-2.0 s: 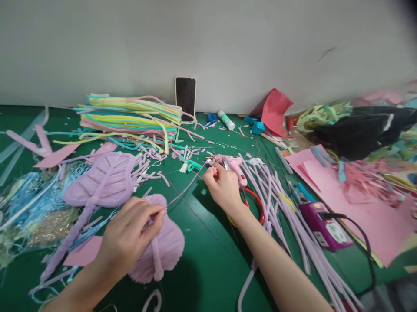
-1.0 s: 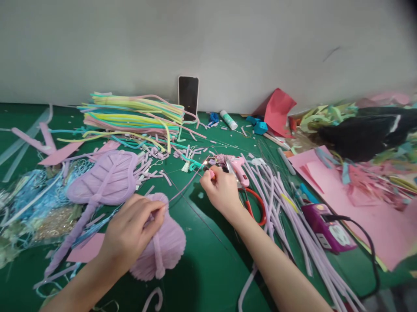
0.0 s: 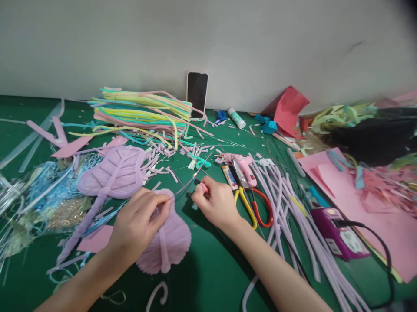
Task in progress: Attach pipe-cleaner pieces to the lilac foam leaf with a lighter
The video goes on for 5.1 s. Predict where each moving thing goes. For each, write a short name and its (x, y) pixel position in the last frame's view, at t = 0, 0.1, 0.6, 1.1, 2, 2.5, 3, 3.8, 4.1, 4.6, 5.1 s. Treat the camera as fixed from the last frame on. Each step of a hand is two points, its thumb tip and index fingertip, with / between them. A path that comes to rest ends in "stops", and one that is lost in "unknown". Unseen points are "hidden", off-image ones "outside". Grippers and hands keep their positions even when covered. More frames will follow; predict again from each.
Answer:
orange lighter: (198, 184) (197, 185) (201, 180) (205, 176) (204, 177) (207, 176) (200, 180) (203, 191) (202, 190) (206, 183) (201, 179)
thin singed lilac pipe cleaner: (190, 182) (190, 182) (192, 181) (194, 183) (194, 181) (193, 181) (179, 169) (190, 168) (191, 176) (185, 174) (186, 176)
small pink paper scrap: (203, 187) (203, 188) (205, 184) (210, 180) (209, 181) (211, 179) (202, 185) (205, 182) (206, 182) (211, 182) (205, 181)
left hand: (168, 203)/(170, 206) (168, 202)/(170, 206) (169, 203)/(170, 207) (168, 205)/(171, 208) (170, 204)/(170, 207) (167, 205)/(170, 208) (163, 190)/(166, 196) (171, 198)/(177, 198) (170, 197)/(176, 201) (171, 197)/(169, 203) (173, 198)/(170, 207)
right hand: (197, 188)/(205, 196) (196, 188)/(205, 196) (200, 185)/(208, 193) (205, 180)/(211, 190) (203, 181)/(211, 189) (205, 178)/(213, 187) (196, 183)/(197, 192) (200, 178)/(197, 196) (202, 177)/(198, 199) (207, 179)/(209, 197) (200, 178)/(205, 195)

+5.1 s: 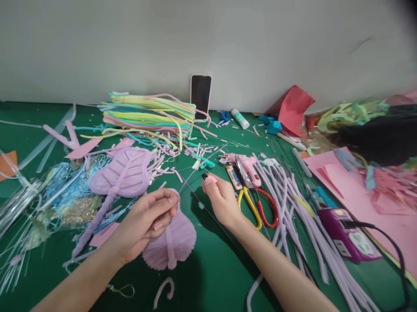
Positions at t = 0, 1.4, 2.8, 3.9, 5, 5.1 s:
orange lighter: (205, 179) (206, 179) (185, 190) (191, 195) (205, 181) (206, 180)
thin singed lilac pipe cleaner: (192, 175) (196, 175) (171, 171) (179, 170) (191, 177) (192, 178)
small pink paper scrap: (210, 180) (210, 183) (188, 197) (197, 197) (211, 184) (211, 183)
left hand: (179, 197)/(176, 205) (183, 202)/(177, 208) (183, 196)/(179, 202) (189, 200)/(187, 205) (181, 205)/(187, 218) (182, 207)/(187, 219)
right hand: (205, 177)/(209, 194) (206, 179)/(210, 189) (183, 197)/(187, 205) (192, 195)/(200, 207) (207, 183)/(213, 192) (207, 183)/(213, 192)

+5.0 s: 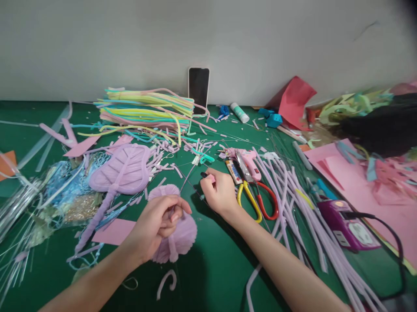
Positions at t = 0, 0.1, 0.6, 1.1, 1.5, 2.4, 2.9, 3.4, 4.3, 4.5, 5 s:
orange lighter: (205, 176) (205, 175) (206, 170) (189, 183) (186, 186) (189, 191) (193, 194) (194, 195) (206, 172) (207, 169) (210, 165)
thin singed lilac pipe cleaner: (190, 172) (191, 173) (184, 164) (169, 169) (168, 168) (180, 166) (182, 165) (183, 165) (195, 169) stops
small pink paper scrap: (210, 179) (211, 178) (208, 175) (190, 187) (188, 192) (191, 199) (189, 202) (192, 203) (211, 175) (211, 173) (214, 168)
left hand: (181, 200)/(187, 213) (182, 202)/(188, 214) (178, 196)/(183, 208) (186, 192)/(185, 193) (184, 191)/(181, 198) (187, 198)/(177, 207) (189, 201)/(178, 208) (190, 201)/(179, 209) (186, 201)/(194, 217) (188, 202)/(195, 219) (190, 201)/(197, 219)
right hand: (207, 178)/(213, 187) (207, 178)/(213, 187) (205, 171)/(208, 185) (185, 188)/(190, 197) (182, 196)/(188, 198) (183, 203)/(191, 202) (184, 203)/(192, 200) (188, 203)/(194, 202) (207, 177)/(214, 184) (207, 173)/(214, 181) (209, 168)/(214, 177)

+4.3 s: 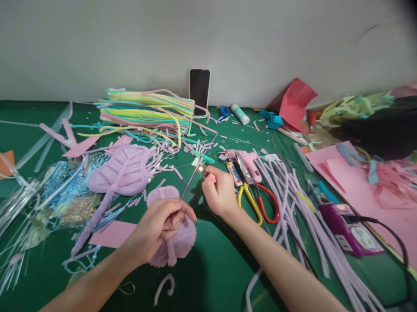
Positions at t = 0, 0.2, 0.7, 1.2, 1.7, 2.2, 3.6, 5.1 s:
orange lighter: (206, 174) (206, 171) (209, 167) (208, 168) (207, 170) (201, 175) (194, 186) (245, 127)
thin singed lilac pipe cleaner: (195, 172) (197, 171) (198, 173) (198, 173) (198, 173) (195, 175) (191, 175) (172, 178)
small pink paper scrap: (211, 178) (211, 175) (213, 171) (212, 171) (211, 173) (205, 179) (197, 190) (181, 161)
left hand: (185, 204)/(193, 220) (187, 205)/(194, 223) (189, 204)/(196, 222) (188, 204)/(197, 222) (189, 203)/(197, 221) (187, 204)/(194, 219) (186, 198)/(177, 218) (173, 192)/(183, 201)
right hand: (207, 179)/(213, 187) (207, 176)/(213, 184) (209, 171)/(214, 180) (208, 171)/(213, 180) (207, 173)/(212, 182) (202, 180)/(208, 188) (192, 190)/(200, 197) (223, 170)/(217, 177)

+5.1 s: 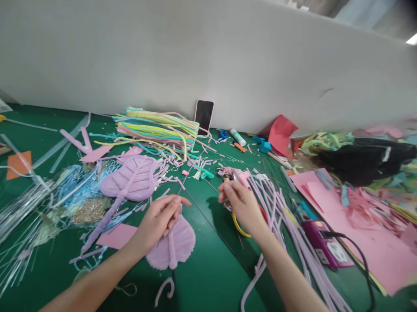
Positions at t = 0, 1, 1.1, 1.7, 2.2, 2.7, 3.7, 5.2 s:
thin singed lilac pipe cleaner: (182, 185) (213, 196) (214, 195) (191, 201) (216, 191) (197, 199) (204, 177) (203, 184)
thin singed lilac pipe cleaner: hidden hidden hidden hidden (187, 195) (190, 190) (200, 207) (193, 222)
left hand: (182, 197)/(188, 206) (192, 213)/(188, 218) (191, 211)/(187, 218) (166, 207)/(165, 212) (174, 185)/(173, 188) (181, 183)/(180, 185) (205, 204)/(201, 202) (205, 208)/(201, 209)
right hand: (224, 182)/(218, 188) (196, 206)/(194, 209) (198, 203)/(194, 206) (207, 197)/(199, 204) (220, 204)/(221, 206) (199, 207)/(203, 205) (201, 184)/(201, 184) (197, 189)/(195, 187)

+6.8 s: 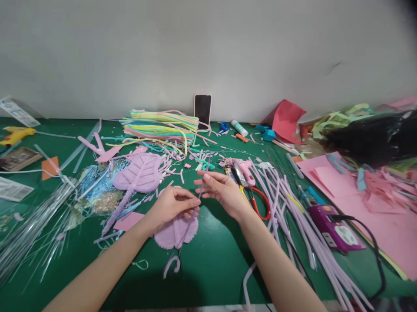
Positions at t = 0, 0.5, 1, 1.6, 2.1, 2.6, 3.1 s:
thin singed lilac pipe cleaner: (203, 184) (168, 202) (172, 202) (182, 197) (189, 200) (200, 196) (201, 197)
thin singed lilac pipe cleaner: (199, 198) (160, 200) (165, 199) (176, 192) (180, 201) (179, 195) (180, 196)
left hand: (203, 202)/(199, 207) (145, 194)/(144, 200) (157, 195)/(155, 199) (173, 182)/(173, 180) (183, 191)/(179, 194) (174, 184)/(171, 188) (174, 183)/(172, 187)
right hand: (203, 176)/(197, 173) (182, 206)/(181, 207) (187, 208)/(187, 211) (186, 205)/(188, 209) (184, 200)/(188, 202) (203, 184)/(213, 181) (205, 185)/(215, 182)

